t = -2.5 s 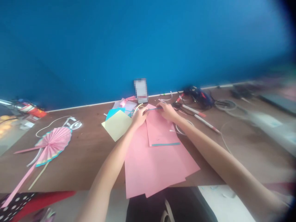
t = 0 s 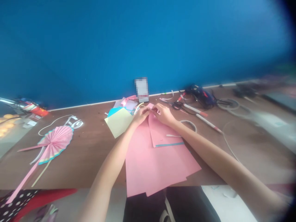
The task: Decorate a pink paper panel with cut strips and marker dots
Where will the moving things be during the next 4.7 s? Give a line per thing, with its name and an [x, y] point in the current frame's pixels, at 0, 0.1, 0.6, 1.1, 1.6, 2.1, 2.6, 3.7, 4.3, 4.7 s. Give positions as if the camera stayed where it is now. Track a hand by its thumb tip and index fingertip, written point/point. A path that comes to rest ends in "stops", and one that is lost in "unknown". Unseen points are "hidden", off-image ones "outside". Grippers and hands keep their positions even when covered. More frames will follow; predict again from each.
small pink paper panel with blue edge strips: [164, 131] [164, 131] [164, 131] [165, 131] [165, 131] [165, 131] [165, 131] [159, 124] stops
left hand: [150, 111]/[152, 112] [151, 112]/[152, 113] [151, 111]/[152, 113] [152, 111]/[153, 113] [151, 110]/[152, 112] [152, 111]/[153, 112] [151, 110]/[153, 112] [144, 109]/[145, 106] [175, 125]/[176, 127] [156, 110]/[159, 109]
right hand: [153, 111]/[153, 111] [153, 111]/[153, 111] [155, 111]/[153, 113] [155, 111]/[154, 112] [155, 110]/[154, 110] [155, 111]/[154, 111] [155, 111]/[153, 111] [162, 104]/[162, 105] [162, 93]/[162, 94] [175, 80]/[173, 85]

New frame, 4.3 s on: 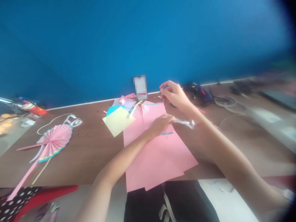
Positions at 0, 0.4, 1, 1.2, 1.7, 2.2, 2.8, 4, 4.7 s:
long curled white strip: [184, 122] [184, 116] [169, 99] [167, 101] [164, 99] [155, 101] [152, 101] [151, 103] [151, 104]
left hand: [173, 122]/[174, 124] [155, 107]/[157, 107] [147, 101]/[151, 102] [147, 102]/[152, 103] [147, 102]/[152, 103] [150, 103]/[153, 104] [148, 103]/[152, 100] [140, 99]/[145, 104] [137, 101]/[143, 105]
right hand: [161, 91]/[160, 91] [173, 78]/[171, 82] [164, 104]/[164, 102] [163, 99]/[162, 99] [160, 101]/[161, 104] [158, 101]/[159, 109] [157, 103]/[162, 110] [159, 104]/[160, 107] [155, 106]/[161, 110]

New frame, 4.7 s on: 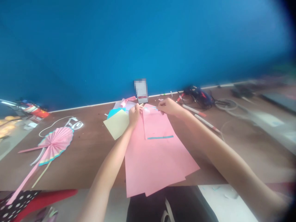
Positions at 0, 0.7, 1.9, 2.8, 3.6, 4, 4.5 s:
small pink paper panel with blue edge strips: [157, 124] [158, 125] [159, 126] [159, 127] [162, 128] stops
long curled white strip: [151, 107] [153, 108] [155, 110] [155, 110] [158, 111] stops
left hand: [138, 104]/[144, 108] [147, 111]/[148, 107] [146, 109]/[147, 111] [147, 108]/[149, 111] [148, 112]/[150, 110] stops

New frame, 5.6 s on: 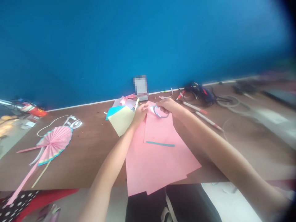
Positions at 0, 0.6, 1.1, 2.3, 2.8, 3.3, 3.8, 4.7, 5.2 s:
long curled white strip: [157, 113] [157, 113] [157, 114] [163, 111] [163, 110] [165, 109] [160, 108] [167, 109] [170, 109]
left hand: [149, 110]/[150, 105] [148, 108]/[150, 105] [148, 107]/[150, 106] [148, 109]/[148, 107] [147, 110]/[148, 106] [148, 111]/[149, 106] [146, 109]/[148, 107] [145, 107]/[145, 110] [145, 107]/[145, 109]
right hand: [157, 104]/[160, 108] [156, 104]/[158, 108] [156, 105]/[159, 108] [162, 107]/[165, 110] [163, 105]/[163, 108] [162, 103]/[164, 106] [157, 99]/[159, 103] [165, 104]/[165, 107] [165, 105]/[169, 106]

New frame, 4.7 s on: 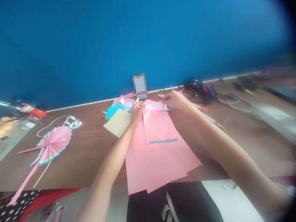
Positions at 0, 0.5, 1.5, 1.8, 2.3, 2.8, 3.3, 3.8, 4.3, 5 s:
small pink paper panel with blue edge strips: [159, 125] [158, 125] [160, 126] [172, 132] [178, 139] [163, 125] [170, 123] stops
long curled white strip: [166, 107] [170, 107] [170, 103] [174, 99] [176, 97] [171, 101] [171, 103] [174, 104] [175, 103] [172, 105]
left hand: [144, 105]/[144, 108] [145, 105]/[144, 108] [146, 109]/[145, 111] [157, 111]/[157, 113] [163, 116]/[163, 118] [148, 109]/[148, 110] [150, 109]/[149, 111] [152, 107]/[151, 111] stops
right hand: [164, 102]/[164, 105] [164, 103]/[168, 104] [169, 101]/[170, 101] [175, 95]/[177, 94] [178, 92]/[180, 92] [171, 99]/[177, 98] [175, 102]/[178, 101] [177, 104]/[181, 102] [178, 103]/[183, 98] [177, 103]/[180, 98]

